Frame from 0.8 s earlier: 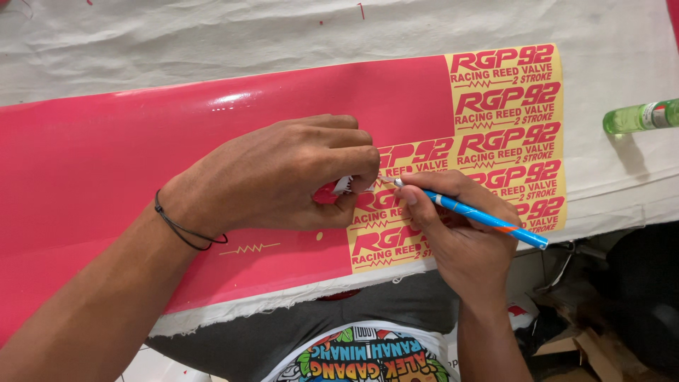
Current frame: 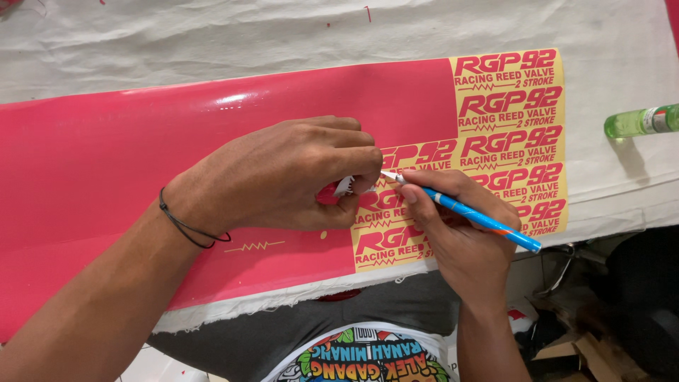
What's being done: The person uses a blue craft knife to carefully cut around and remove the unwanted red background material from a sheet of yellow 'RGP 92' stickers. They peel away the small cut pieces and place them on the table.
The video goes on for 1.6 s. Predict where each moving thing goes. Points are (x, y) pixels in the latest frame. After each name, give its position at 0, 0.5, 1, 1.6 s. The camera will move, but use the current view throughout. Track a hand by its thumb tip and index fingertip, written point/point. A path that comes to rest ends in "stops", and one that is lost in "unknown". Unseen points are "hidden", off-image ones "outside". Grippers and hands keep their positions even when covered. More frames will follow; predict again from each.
left hand: (355, 197)/(347, 194) (337, 190)/(337, 191) (326, 192)/(332, 190) (320, 194)/(326, 195)
right hand: (409, 185)/(408, 173) (410, 189)/(410, 179) (401, 194)/(402, 187) (403, 197)/(405, 188)

